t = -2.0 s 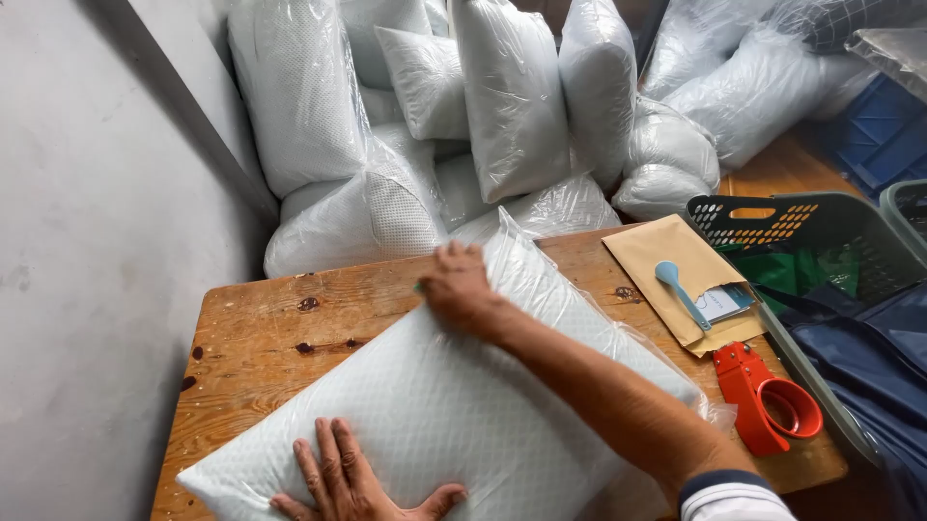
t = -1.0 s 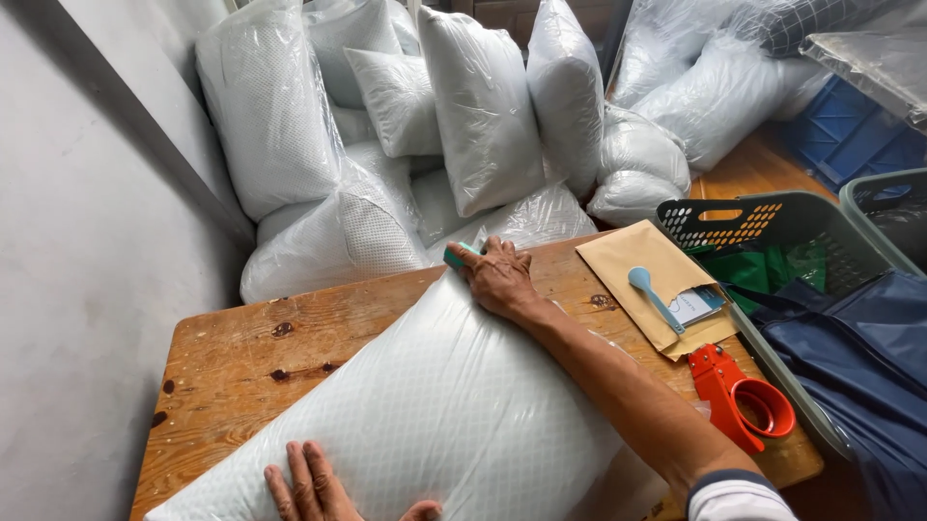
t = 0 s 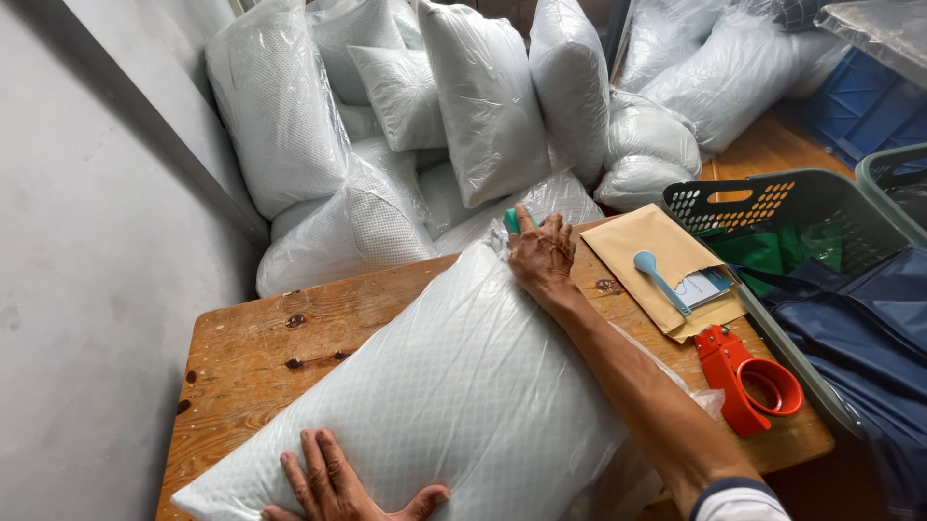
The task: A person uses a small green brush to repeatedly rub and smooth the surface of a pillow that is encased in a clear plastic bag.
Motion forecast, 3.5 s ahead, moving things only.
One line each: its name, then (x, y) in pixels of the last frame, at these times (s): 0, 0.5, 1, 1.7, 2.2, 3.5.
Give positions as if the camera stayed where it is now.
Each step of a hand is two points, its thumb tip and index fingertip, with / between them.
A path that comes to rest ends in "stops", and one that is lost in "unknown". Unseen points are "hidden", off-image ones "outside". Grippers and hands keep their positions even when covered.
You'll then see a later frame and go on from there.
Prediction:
small green brush: (514, 221) (435, 309) (503, 265) (407, 410) (562, 279) (447, 516)
left hand: (446, 487)/(315, 434) (443, 484)/(314, 432) (445, 478)/(315, 427) (441, 477)/(318, 430) (447, 486)/(318, 427) (376, 487)/(365, 451)
right hand: (512, 234)/(520, 201) (451, 327)/(416, 305) (514, 275)/(508, 258) (414, 456)/(389, 413) (563, 278)/(562, 265) outside

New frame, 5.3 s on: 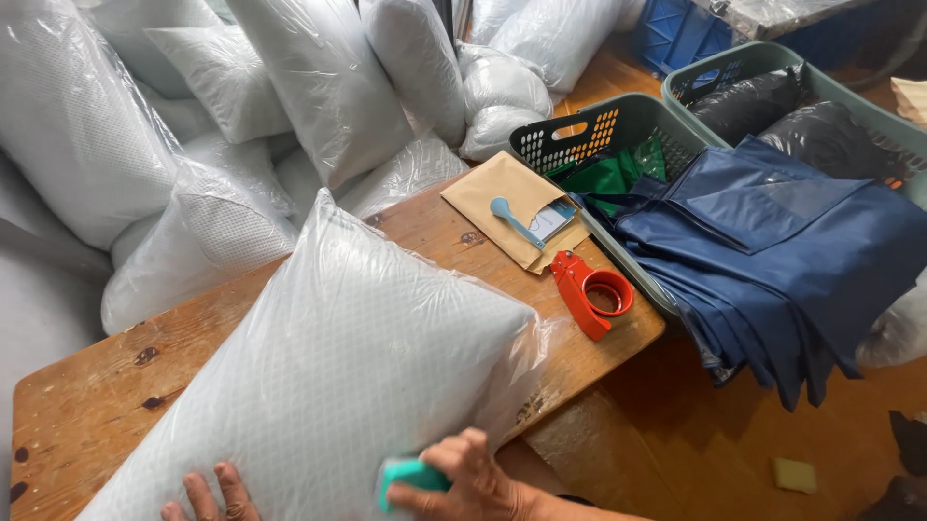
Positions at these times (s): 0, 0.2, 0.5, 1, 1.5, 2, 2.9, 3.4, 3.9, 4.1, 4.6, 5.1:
small green brush: (411, 482) (499, 308) (347, 353) (316, 246) (280, 252) (347, 268) (468, 296) (493, 398) (386, 284) (397, 322) outside (356, 284)
white pillow in clear plastic bag: hidden (316, 395) (308, 402) (305, 402) (301, 413) (305, 401) (318, 408) (308, 411) (302, 431) (299, 437) (294, 405) (296, 401)
right hand: (407, 483)/(430, 444) (495, 331)/(508, 298) (368, 376)/(353, 336) (324, 254)/(302, 241) (288, 272)/(293, 278) (236, 308)/(261, 320) (485, 308)/(464, 286) (500, 409)/(487, 365) (394, 298)/(379, 261) (409, 339)/(391, 302) outside/(422, 508) (374, 298)/(351, 267)

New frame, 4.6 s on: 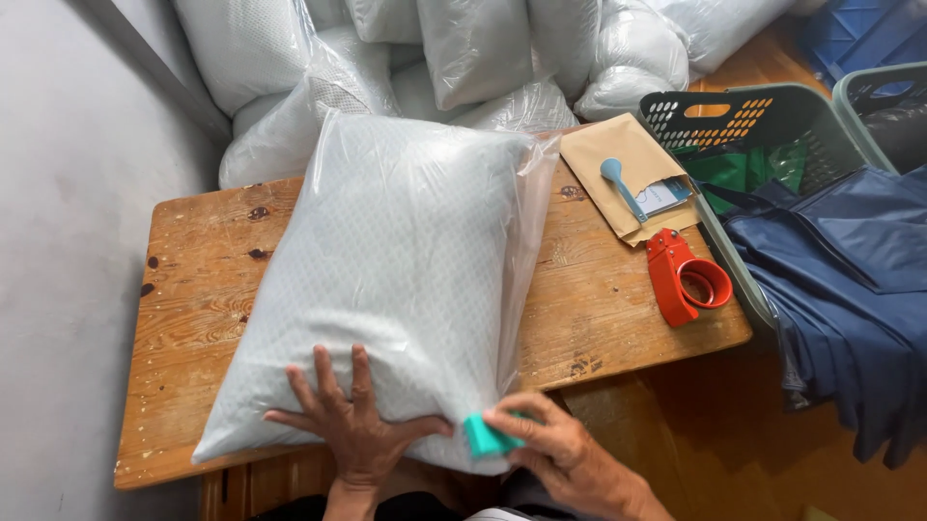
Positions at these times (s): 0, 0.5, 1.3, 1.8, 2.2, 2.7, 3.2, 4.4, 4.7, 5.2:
small green brush: (492, 434) (465, 199) (482, 185) (491, 425) (474, 195) (394, 451) (487, 406) (450, 436) (397, 219) (346, 232)
white pillow in clear plastic bag: (391, 287) (402, 281) (398, 274) (395, 273) (394, 278) (397, 275) (408, 259) (414, 264) (413, 266) (407, 266)
left hand: (456, 430)/(359, 349) (385, 309)/(377, 250) (403, 234)/(397, 206) (387, 239)/(387, 207) (362, 237)/(380, 202) (283, 385)/(257, 344) (350, 386)/(297, 352) (353, 397)/(287, 359) (316, 438)/(279, 372) (361, 425)/(303, 387)
right hand: (511, 444)/(488, 408) (477, 218)/(466, 181) (486, 209)/(481, 174) (506, 432)/(484, 406) (480, 213)/(477, 175) (407, 440)/(387, 433) (499, 407)/(471, 387) (468, 437)/(440, 417) (413, 237)/(396, 204) (364, 241)/(343, 222)

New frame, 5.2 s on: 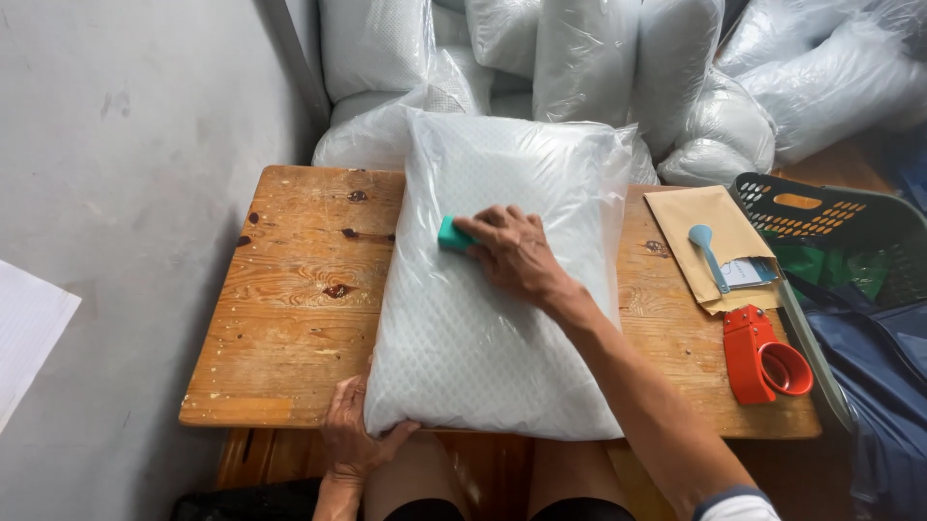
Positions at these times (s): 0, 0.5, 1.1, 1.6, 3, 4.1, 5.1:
small green brush: (458, 233) (487, 453) (491, 332) (460, 186) (501, 224) (540, 190) (572, 217)
white pillow in clear plastic bag: (500, 278) (507, 276) (517, 278) (503, 273) (510, 272) (523, 284) (522, 278)
left hand: (420, 420)/(372, 369) (410, 425)/(355, 361) (483, 361)/(479, 294) (454, 200)/(459, 169) (494, 240)/(500, 205) (537, 208)/(537, 173) (563, 239)/(569, 206)
right hand: (472, 246)/(456, 224) (511, 448)/(475, 449) (541, 329)/(531, 300) (534, 289)/(549, 247) (579, 286)/(567, 257) (652, 326)/(627, 312) (674, 329)/(645, 308)

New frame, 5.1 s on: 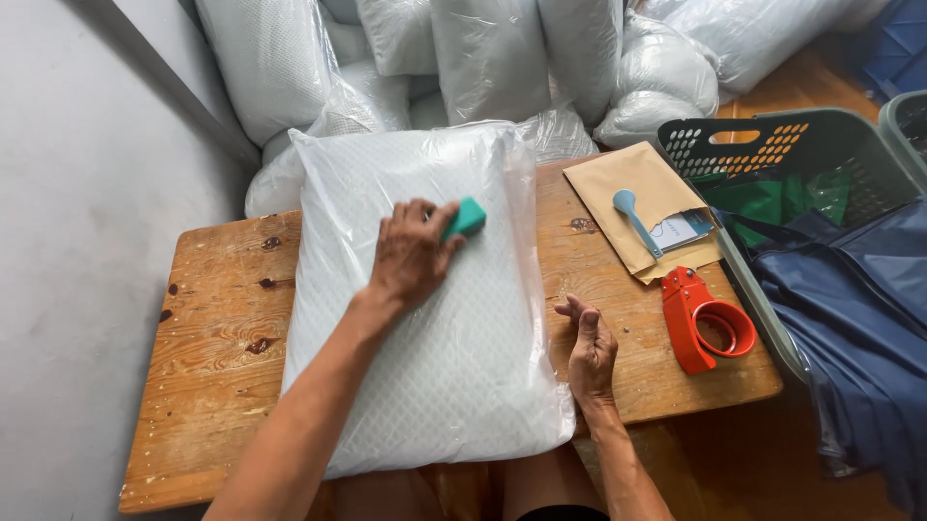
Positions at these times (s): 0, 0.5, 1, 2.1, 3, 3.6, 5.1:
small green brush: (462, 219) (520, 280) (557, 404) (491, 373) (433, 310) (429, 427) (397, 419)
left hand: (459, 243)/(456, 208) (505, 302)/(516, 266) (541, 415)/(543, 387) (506, 404)/(491, 363) (426, 335)/(430, 289) (426, 452)/(420, 407) (394, 444)/(389, 392)
right hand: (594, 311)/(567, 294) (595, 313)/(568, 296) (603, 311)/(576, 292) (622, 311)/(590, 293) (614, 308)/(589, 290) (385, 393)/(360, 327) (511, 361)/(517, 304)

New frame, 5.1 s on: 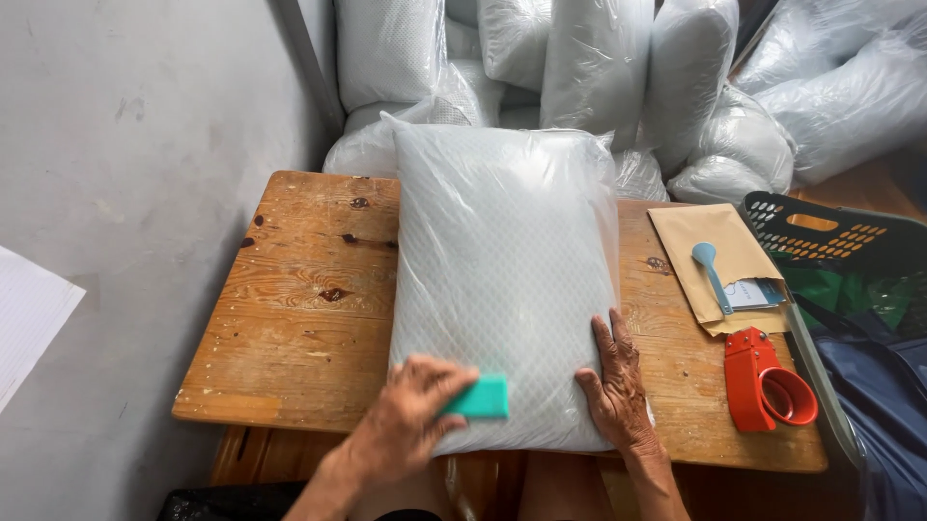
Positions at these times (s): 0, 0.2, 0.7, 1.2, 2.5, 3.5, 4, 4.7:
small green brush: (477, 395) (451, 416) (405, 233) (400, 435) (428, 279) (463, 343) (454, 225) (497, 478)
white pillow in clear plastic bag: (504, 289) (504, 289) (506, 289) (477, 288) (494, 290) (506, 290) stops
left hand: (468, 418)/(474, 367) (440, 435)/(435, 382) (401, 255)/(403, 223) (391, 455)/(395, 412) (419, 301)/(421, 261) (452, 366)/(458, 322) (448, 252)/(441, 207) (494, 502)/(494, 459)
right hand: (584, 370)/(597, 319) (585, 367)/(599, 318) (595, 364)/(608, 315) (508, 346)/(519, 285) (543, 325)/(548, 291) (626, 332)/(626, 304) (626, 337)/(626, 304) (619, 340)/(620, 310)

